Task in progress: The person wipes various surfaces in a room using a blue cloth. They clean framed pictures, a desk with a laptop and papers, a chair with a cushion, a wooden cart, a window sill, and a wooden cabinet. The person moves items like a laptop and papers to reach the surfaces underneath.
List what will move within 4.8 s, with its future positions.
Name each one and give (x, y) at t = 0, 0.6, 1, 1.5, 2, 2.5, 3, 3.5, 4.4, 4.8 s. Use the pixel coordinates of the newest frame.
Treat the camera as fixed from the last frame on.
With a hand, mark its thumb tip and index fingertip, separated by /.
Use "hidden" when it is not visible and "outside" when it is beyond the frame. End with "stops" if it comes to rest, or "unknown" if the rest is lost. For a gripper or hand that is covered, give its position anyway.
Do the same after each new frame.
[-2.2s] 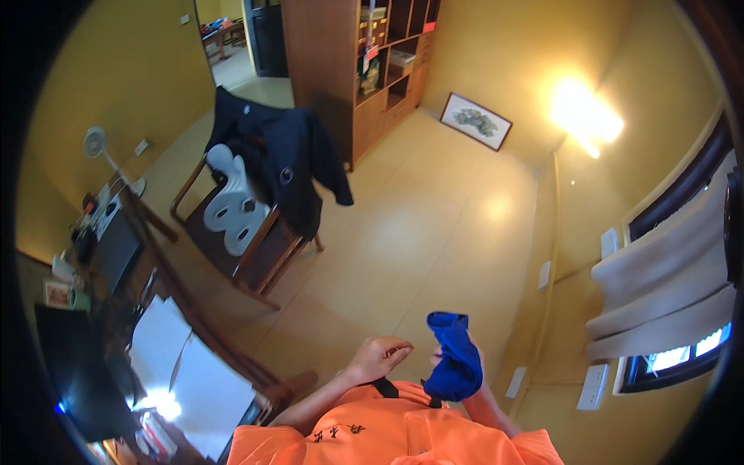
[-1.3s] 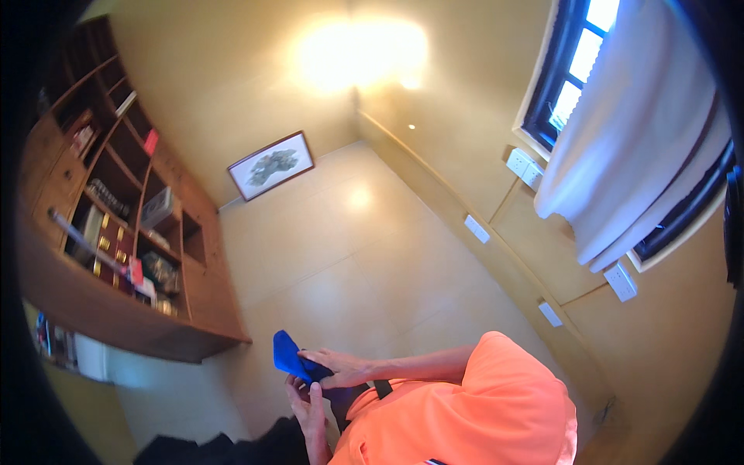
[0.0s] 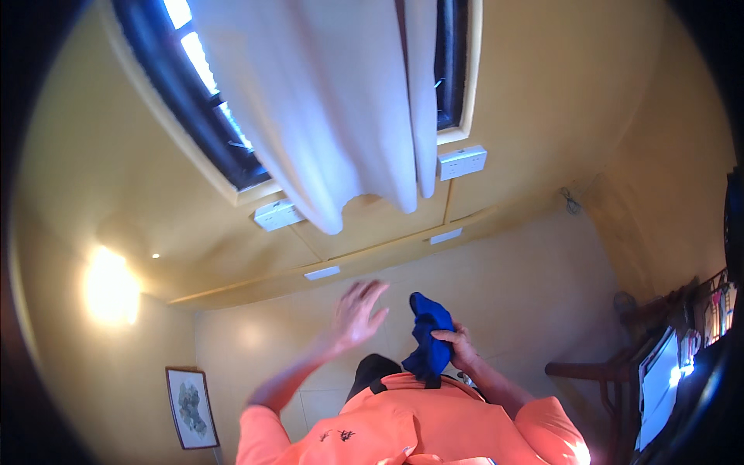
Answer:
blue cloth: (429, 337) (472, 240) (455, 138) (427, 147) (336, 167) (379, 181) (488, 258) (311, 231) (288, 152) (311, 131)
white curtain: (325, 105) (314, 51) (267, 72) (213, 108) (191, 130) (221, 108) (363, 74) (346, 79) (391, 42) (397, 71)
left hand: (385, 310)/(387, 284) (393, 139)/(403, 133) (312, 177)/(321, 174) (255, 213)/(269, 198) (167, 215)/(185, 189) (286, 201)/(306, 184) (421, 212)/(431, 182) (323, 276)/(316, 250) (275, 310)/(270, 301) (292, 288)/(289, 281)
right hand: (432, 334)/(429, 316) (478, 232)/(485, 220) (461, 136)/(455, 120) (423, 134)/(412, 128) (330, 160)/(331, 158) (377, 173)/(361, 167) (476, 255)/(467, 248) (309, 226)/(294, 216) (291, 146)/(276, 138) (316, 132)/(303, 126)

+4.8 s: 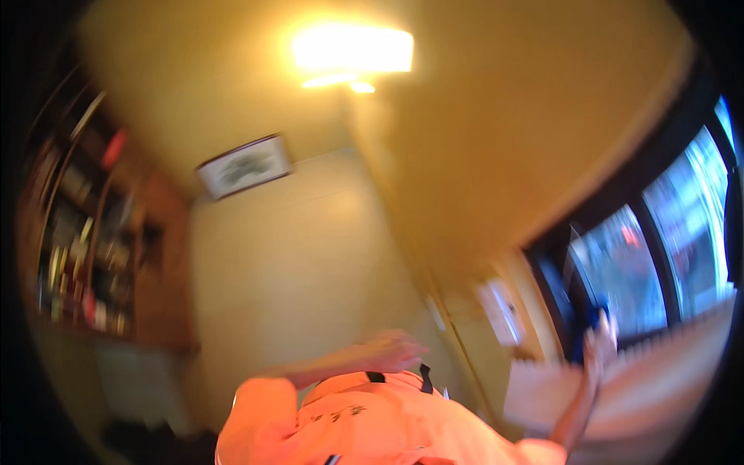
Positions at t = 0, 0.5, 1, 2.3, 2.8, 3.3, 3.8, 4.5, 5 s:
blue cloth: (596, 322) (440, 309) (254, 250) (171, 257) (142, 296) (131, 261) (81, 217) (81, 252) (80, 241)
left hand: (417, 361)/(425, 352) (401, 346)/(406, 337) (236, 298)/(239, 292) (163, 273)/(162, 276) (134, 305)/(146, 297) (126, 267)/(137, 268) (92, 242)/(80, 258) (91, 264)/(86, 259) (91, 245)/(86, 255)
right hand: (595, 329)/(603, 308) (455, 294)/(454, 276) (255, 234)/(251, 232) (171, 247)/(168, 249) (137, 287)/(136, 290) (128, 259)/(122, 253) (82, 216)/(80, 212) (77, 251)/(73, 247) (75, 242)/(72, 240)

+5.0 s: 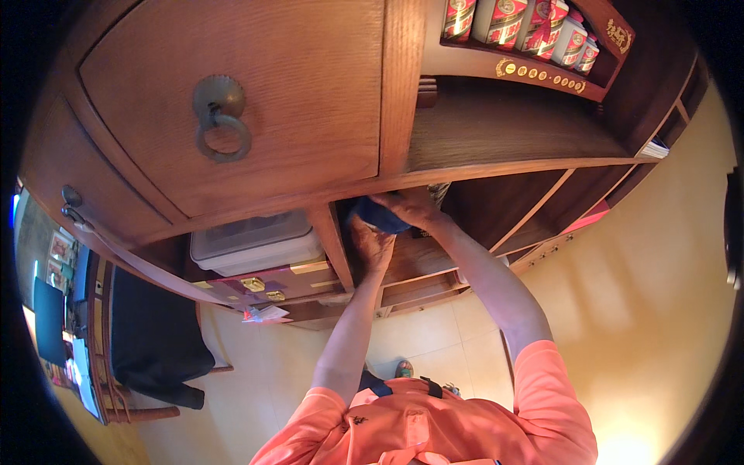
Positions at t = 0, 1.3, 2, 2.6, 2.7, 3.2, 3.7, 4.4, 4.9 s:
blue cloth: (379, 214) (426, 278) (458, 281) (439, 264) (442, 266) (504, 255) (496, 253) (616, 235) (696, 109)
left hand: (386, 219)/(364, 203) (400, 228)/(363, 199) (403, 219)/(364, 191) (399, 231)/(363, 202) (408, 254)/(380, 226) (417, 320)/(421, 304) (486, 322)/(490, 313) (480, 323)/(478, 320) (475, 326)/(472, 320)
right hand: (371, 200)/(376, 174) (432, 285)/(437, 265) (458, 282)/(474, 260) (435, 286)/(436, 259) (437, 290)/(439, 265) (507, 266)/(515, 245) (506, 272)/(508, 253) (624, 241)/(628, 224) (700, 124)/(703, 112)

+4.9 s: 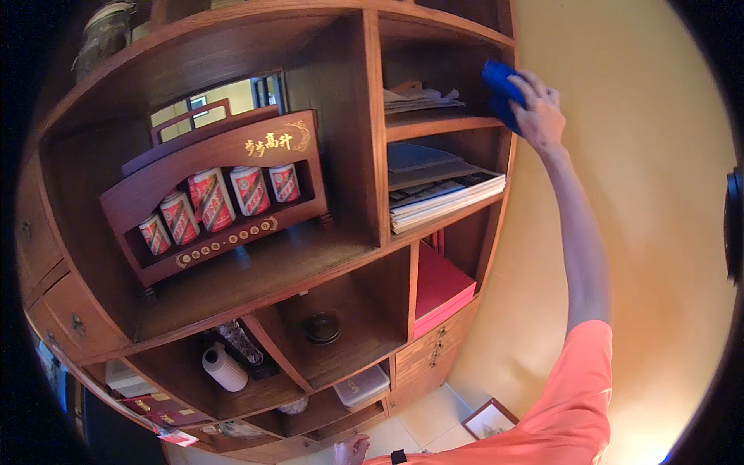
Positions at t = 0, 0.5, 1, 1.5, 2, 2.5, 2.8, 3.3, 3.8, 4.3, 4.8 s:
blue cloth: (503, 93) (430, 126) (258, 0) (178, 18) hidden hidden (136, 464) (144, 426) (156, 399) (157, 348) (175, 315)
left hand: (367, 440)/(363, 435) (380, 442)/(378, 436) (362, 443)/(361, 437) (351, 460)/(351, 454) outside outside outside (184, 456)/(189, 455) (188, 419)/(193, 420) (180, 374)/(183, 378) (173, 322)/(175, 326)
right hand: (517, 104)/(516, 86) (441, 94)/(433, 84) outside outside unknown

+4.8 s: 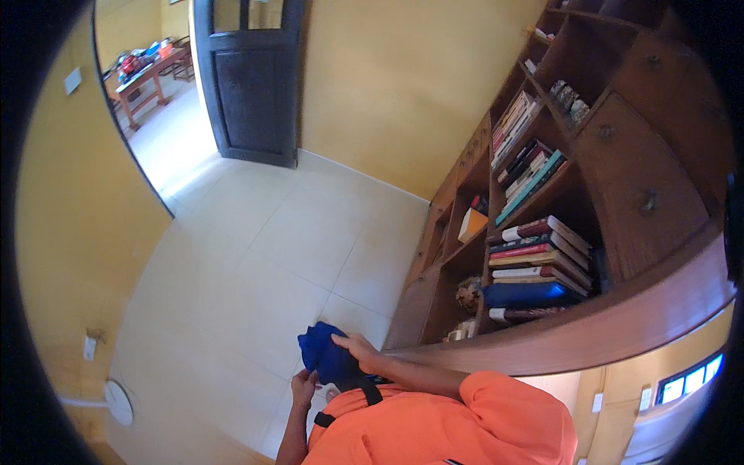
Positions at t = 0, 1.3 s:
blue cloth: (329, 355) (318, 178)
left hand: (312, 371)/(317, 371) (319, 168)/(307, 168)
right hand: (331, 334)/(325, 341) (333, 176)/(327, 183)

